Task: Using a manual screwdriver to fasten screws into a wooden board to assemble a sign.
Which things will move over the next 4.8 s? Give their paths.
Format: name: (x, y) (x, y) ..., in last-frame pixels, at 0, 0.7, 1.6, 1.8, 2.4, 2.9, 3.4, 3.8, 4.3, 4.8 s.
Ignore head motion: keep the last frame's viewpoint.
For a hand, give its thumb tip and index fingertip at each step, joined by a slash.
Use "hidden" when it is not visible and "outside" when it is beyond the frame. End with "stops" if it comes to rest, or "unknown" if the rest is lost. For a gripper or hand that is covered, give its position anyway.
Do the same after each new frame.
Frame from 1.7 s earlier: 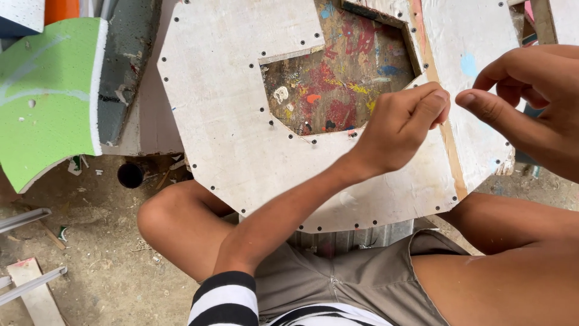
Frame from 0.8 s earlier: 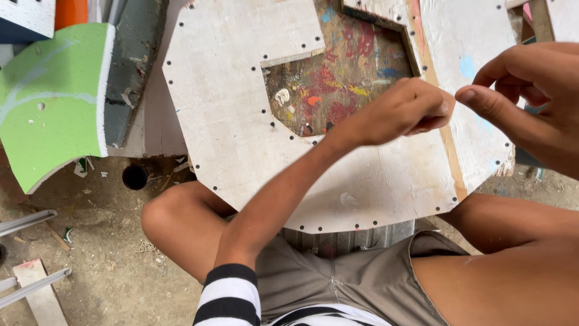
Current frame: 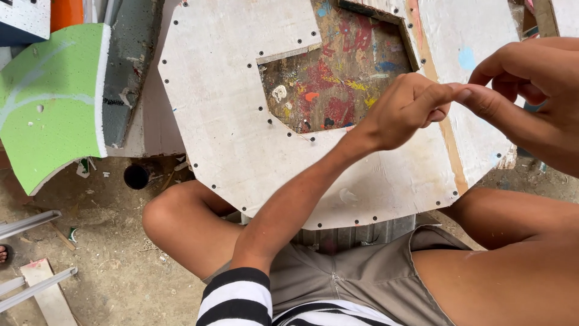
red translucent screwdriver handle: hidden hidden hidden hidden hidden hidden hidden (421, 109) (422, 117) (359, 111)
left hand: (455, 86)/(421, 121) (413, 86)/(388, 121) (411, 93)/(388, 122) (427, 98)/(402, 124) (454, 96)/(419, 128) (438, 114)/(415, 112) (422, 105)/(420, 120) (442, 109)/(409, 119) (461, 132)/(437, 140) (388, 110)/(360, 133)
right hand: (458, 95)/(479, 95) (452, 98)/(474, 94) (427, 97)/(447, 99) (434, 96)/(457, 102) (446, 99)/(466, 99) (427, 109)/(446, 113) (420, 114)/(444, 120) (432, 112)/(453, 116) (430, 104)/(451, 103) (420, 114)/(452, 120)

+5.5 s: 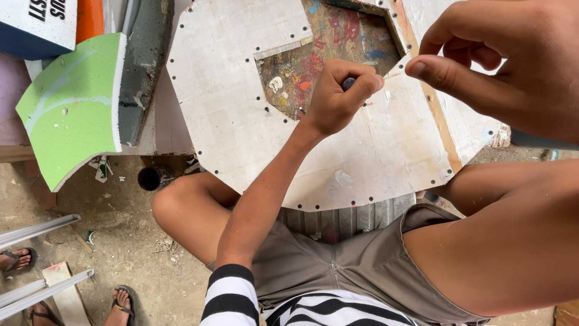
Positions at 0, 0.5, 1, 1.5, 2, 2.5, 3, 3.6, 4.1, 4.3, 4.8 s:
red translucent screwdriver handle: (348, 84) (367, 84) (373, 81) (370, 91) (368, 100) (368, 100) (379, 105) (376, 93) (378, 90) (377, 93) (372, 97)
left hand: (379, 78)/(348, 100) (399, 76)/(364, 96) (403, 74)/(370, 97) (396, 63)/(371, 96) (344, 38)/(370, 81) (260, 71)/(279, 81) (316, 123)/(316, 116) (345, 115)/(348, 118) (348, 124)/(354, 119) (347, 125)/(357, 120) (350, 110)/(356, 120)
right hand: (409, 66)/(430, 71) (412, 63)/(431, 67) (411, 67)/(432, 69) (414, 73)/(439, 75) (381, 105)/(370, 93) (367, 103)/(397, 86) (378, 85)/(430, 108) (389, 82)/(387, 82) (384, 97)/(389, 78) (385, 88)/(401, 83) (382, 92)/(398, 91)

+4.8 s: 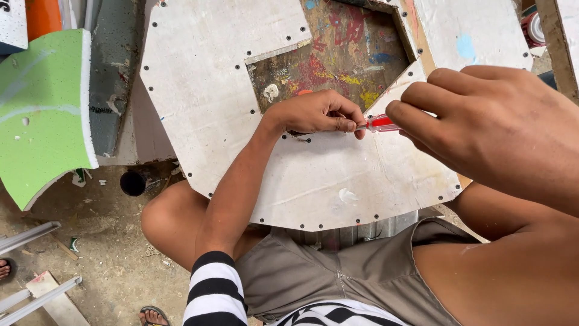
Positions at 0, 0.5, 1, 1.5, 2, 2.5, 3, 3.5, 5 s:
red translucent screwdriver handle: (387, 123) (391, 127) (391, 127) (394, 123) (395, 116) (397, 126) (392, 119) (378, 77) (357, 52)
metal screwdriver shaft: (361, 127) (361, 129) (358, 129) (360, 128) (359, 127) (360, 130) (356, 128) (365, 120) (363, 99)
left hand: (358, 129)/(363, 138) (355, 132)/(362, 137) (352, 134)/(359, 140) (352, 137)/(359, 141) (351, 138)/(359, 139) (356, 137)/(362, 134) (343, 131)/(359, 135) (341, 131)/(352, 143) (351, 90)/(364, 94)
right hand: (401, 122)/(420, 121) (409, 122)/(434, 128) (409, 127)/(417, 123) (413, 114)/(425, 119) (390, 130)/(434, 100) (388, 127)/(452, 133) (390, 120)/(458, 130) (397, 143)/(407, 113) (417, 160)/(436, 140)

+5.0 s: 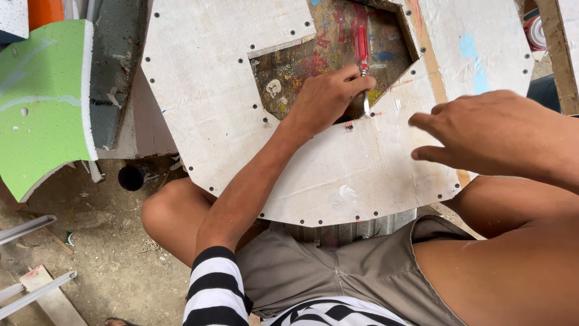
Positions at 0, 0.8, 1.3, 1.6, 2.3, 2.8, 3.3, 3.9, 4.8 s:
red translucent screwdriver handle: (361, 47) (393, 100) (387, 120) (400, 98) (415, 96) (414, 102) (415, 112) (400, 106) (400, 126)
metal screwdriver shaft: (365, 95) (349, 57) (343, 56) (335, 56) (361, 94) (361, 99) (375, 109) (367, 105) (375, 130)
left hand: (353, 86)/(366, 90) (351, 63)/(363, 67) (338, 58)/(340, 64) (332, 59)/(346, 70) (351, 92)/(358, 102) (357, 101)/(362, 107) (368, 113)/(373, 116) (375, 111)/(383, 111) (362, 127)/(372, 128)
right hand: (418, 156)/(437, 137) (391, 115)/(421, 121) (381, 136)/(421, 142) (401, 110)/(427, 106) (420, 104)/(432, 94) (426, 113)/(426, 97) (420, 119)/(431, 117) (400, 113)/(412, 101) (408, 119)/(414, 125)

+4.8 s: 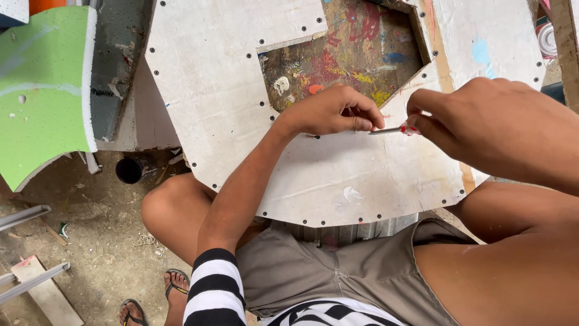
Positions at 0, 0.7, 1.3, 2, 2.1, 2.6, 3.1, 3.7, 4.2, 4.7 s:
red translucent screwdriver handle: (413, 129) (403, 125) (409, 124) (416, 119) (416, 119) (414, 117) (430, 103) (438, 120) (431, 117) (432, 119)
metal screwdriver shaft: (385, 131) (375, 129) (377, 129) (386, 126) (386, 127) (386, 124) (386, 118) (390, 125) stops
right hand: (420, 122)/(425, 128) (408, 131)/(432, 125) (407, 130)/(436, 126) (417, 122)/(423, 120) (419, 121)/(425, 119) (419, 118)/(420, 115) (457, 107)/(436, 90) (453, 127)/(442, 109) (448, 119)/(437, 107) (440, 124)/(453, 111)

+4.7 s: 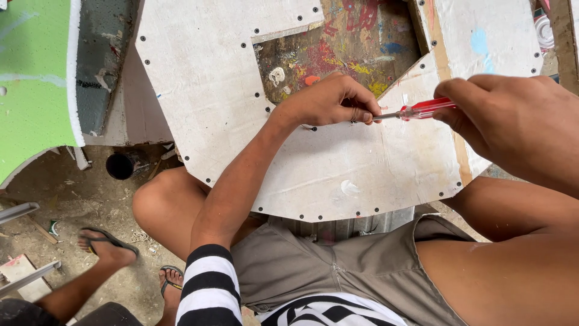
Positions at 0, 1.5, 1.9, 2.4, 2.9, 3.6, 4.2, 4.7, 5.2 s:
red translucent screwdriver handle: (431, 109) (431, 112) (438, 92) (472, 89) (486, 62) (456, 52) (443, 52) (431, 59) (424, 71)
metal screwdriver shaft: (386, 116) (379, 118) (379, 94) (385, 90) (361, 32) (346, 54) (345, 51) (343, 56) (344, 56)
left hand: (372, 123)/(380, 122) (369, 118)/(378, 122) (376, 106)/(384, 108) (374, 103)/(385, 99) (369, 65)/(373, 58) (356, 64)/(364, 51) (352, 56)/(360, 45) (357, 63)/(368, 54) (356, 61)/(366, 53)
right hand: (439, 114)/(451, 101) (442, 116)/(470, 105) (450, 106)/(473, 81) (473, 99)/(503, 81) (492, 67)/(514, 52) (478, 60)/(491, 41) (467, 55)/(477, 46) (455, 59)/(460, 60) (433, 91)/(451, 76)

